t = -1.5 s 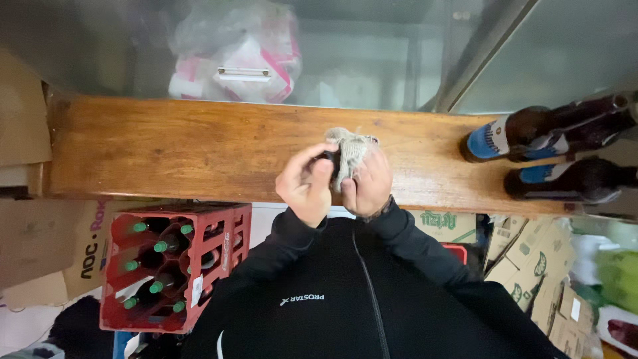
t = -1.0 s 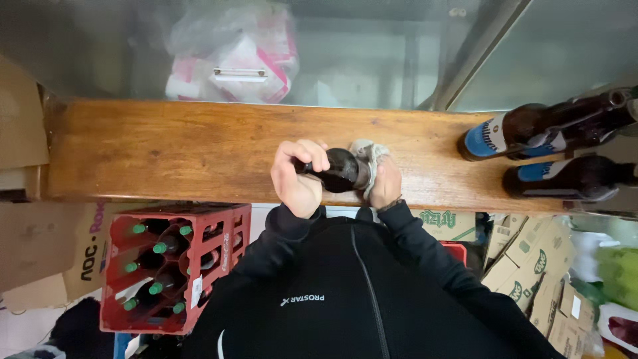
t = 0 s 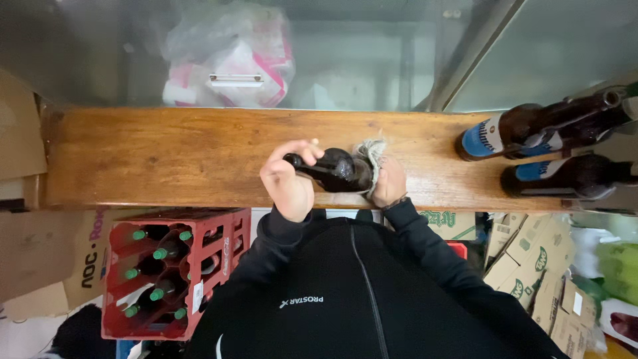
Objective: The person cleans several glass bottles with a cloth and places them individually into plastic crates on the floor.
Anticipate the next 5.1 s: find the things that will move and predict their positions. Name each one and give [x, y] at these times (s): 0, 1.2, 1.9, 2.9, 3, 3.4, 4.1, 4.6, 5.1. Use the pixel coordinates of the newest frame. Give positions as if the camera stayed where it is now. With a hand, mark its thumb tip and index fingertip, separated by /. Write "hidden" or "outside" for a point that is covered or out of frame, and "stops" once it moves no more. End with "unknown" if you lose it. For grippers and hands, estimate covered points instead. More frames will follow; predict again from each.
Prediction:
brown glass beer bottle: [335, 171] [329, 171] [323, 182] [328, 173] [335, 170] [330, 178] [339, 181] [357, 197] [431, 225]
grey-white cleaning cloth: [371, 163] [364, 163] [338, 158] [345, 146] [354, 142] [363, 159] [373, 199] [388, 146] [390, 145]
left hand: [275, 164]/[309, 148] [280, 159]/[296, 144] [318, 181]/[333, 175] [314, 161]/[333, 169] [332, 164]/[329, 173] [291, 164]/[289, 183] [292, 182]/[296, 197] [318, 194]/[318, 209] [443, 224]/[432, 235]
right hand: [379, 165]/[362, 159] [352, 179]/[345, 153] [323, 188]/[331, 174] [343, 168]/[343, 157] [357, 167]/[355, 156] [371, 148]/[361, 152] [394, 170]/[384, 181] [397, 157]/[398, 141] [401, 250]/[423, 191]

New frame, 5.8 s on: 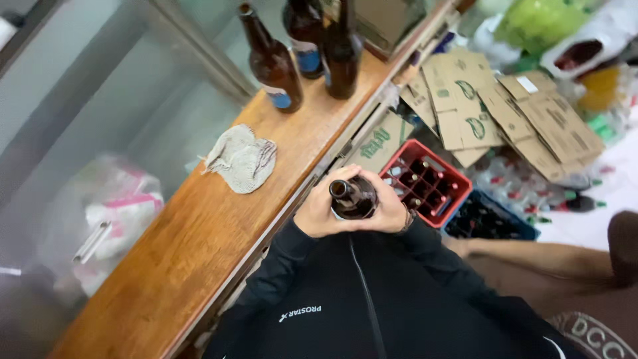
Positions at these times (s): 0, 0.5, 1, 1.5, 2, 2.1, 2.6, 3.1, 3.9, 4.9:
brown glass beer bottle: [352, 196] [350, 213] [371, 210] [437, 215] [467, 194] [463, 186] [430, 178] [416, 188] [403, 193] [396, 194]
left hand: [368, 227]/[356, 171] [364, 242]/[354, 188] [382, 233]/[377, 187] [429, 234]/[443, 201] [429, 207]/[438, 173] [409, 193]/[413, 168] [386, 192]/[385, 182] [380, 175]/[383, 169] stops
right hand: [342, 226]/[354, 172] [349, 242]/[354, 182] [368, 235]/[378, 179] [428, 229]/[446, 198] [462, 204]/[475, 190] [463, 197]/[475, 184] [431, 184]/[439, 174] [417, 195]/[423, 186] [401, 197]/[405, 189] [395, 199]/[397, 193]

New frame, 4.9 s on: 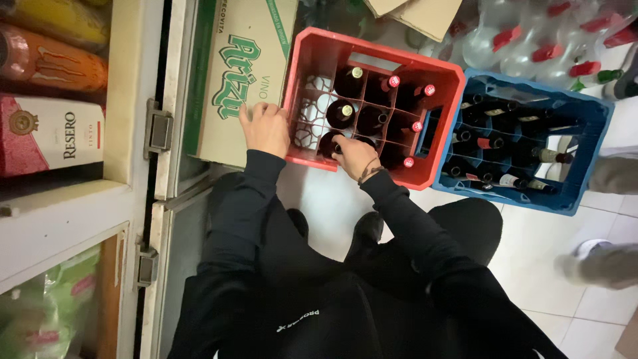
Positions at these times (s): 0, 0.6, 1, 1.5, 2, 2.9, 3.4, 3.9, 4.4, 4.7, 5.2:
left hand: [285, 122]/[284, 118] [286, 123]/[288, 118] [306, 164]/[301, 140] [337, 355]/[328, 309] outside outside unknown
right hand: [333, 154]/[333, 140] [345, 155]/[345, 137] [362, 184]/[365, 168] outside/[381, 332] outside outside unknown

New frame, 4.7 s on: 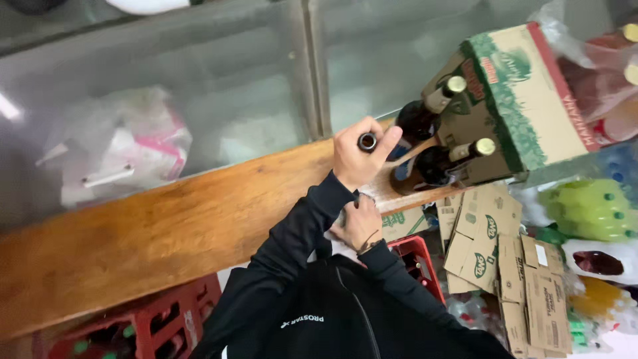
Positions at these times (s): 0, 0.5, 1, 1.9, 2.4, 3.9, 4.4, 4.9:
brown glass beer bottle with blue label: [367, 150] [300, 207] [243, 228] [246, 220] [231, 224] [230, 232] [233, 226] [242, 228]
grey-white cleaning cloth: [341, 221] [355, 218] [282, 205] [269, 212] [220, 229] [217, 235] [242, 225] [269, 218]
left hand: [401, 131]/[378, 145] [288, 215]/[285, 228] [189, 261]/[206, 244] [136, 250]/[176, 239] [173, 248]/[210, 237] [205, 244]/[210, 246] [137, 245]/[167, 237] [142, 256]/[167, 257]
right hand: [329, 226]/[349, 211] [370, 219]/[374, 207] [304, 212]/[295, 177] [279, 213]/[267, 193] [227, 242]/[214, 211] [220, 248]/[208, 217] [249, 241]/[242, 204] [280, 220]/[267, 200]

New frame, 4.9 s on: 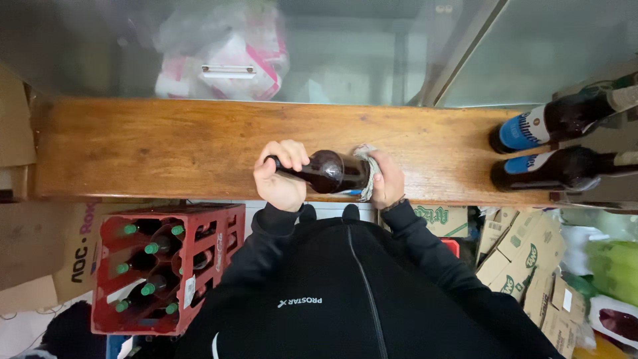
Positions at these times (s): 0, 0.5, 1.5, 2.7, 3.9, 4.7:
brown glass beer bottle with blue label: [327, 172] [333, 169] [330, 173] [340, 182] [306, 192] [398, 196]
grey-white cleaning cloth: [367, 170] [348, 164] [362, 172] [379, 171] [346, 153] [346, 154]
left hand: [269, 159]/[285, 169] [330, 173]/[344, 164] [286, 160]/[295, 172] [301, 203]/[295, 212] [259, 171]/[255, 199] [402, 175]/[389, 190]
right hand: [378, 175]/[367, 152] [352, 173]/[343, 143] [372, 176]/[359, 153] [376, 138]/[356, 142] [356, 167]/[351, 140] [379, 229]/[406, 172]

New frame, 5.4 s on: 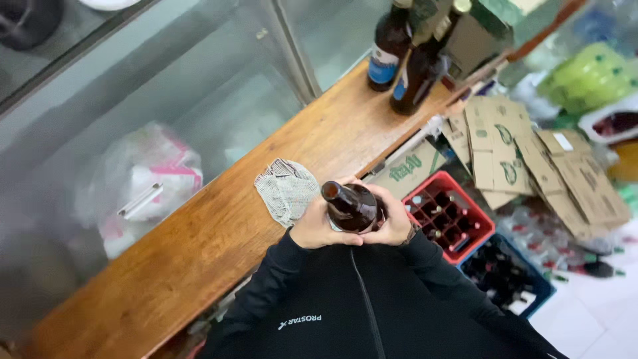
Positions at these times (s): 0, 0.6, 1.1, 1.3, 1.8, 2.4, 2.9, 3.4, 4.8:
brown glass beer bottle with blue label: [352, 207] [395, 275] [469, 329] [498, 336] [503, 279] [461, 208] [429, 201] [413, 204] [401, 208]
left hand: [362, 242]/[354, 180] [392, 311]/[418, 262] [447, 346]/[486, 316] [471, 349]/[507, 320] [484, 305]/[506, 260] [405, 209]/[405, 201] [402, 200]/[408, 192] [398, 201]/[406, 196] [391, 204]/[406, 196]
right hand: [354, 240]/[362, 184] [381, 293]/[412, 258] [474, 351]/[503, 334] outside/[539, 346] [515, 299]/[530, 282] [463, 220]/[472, 211] [430, 207]/[436, 200] [410, 210]/[415, 202] [399, 212]/[404, 207]

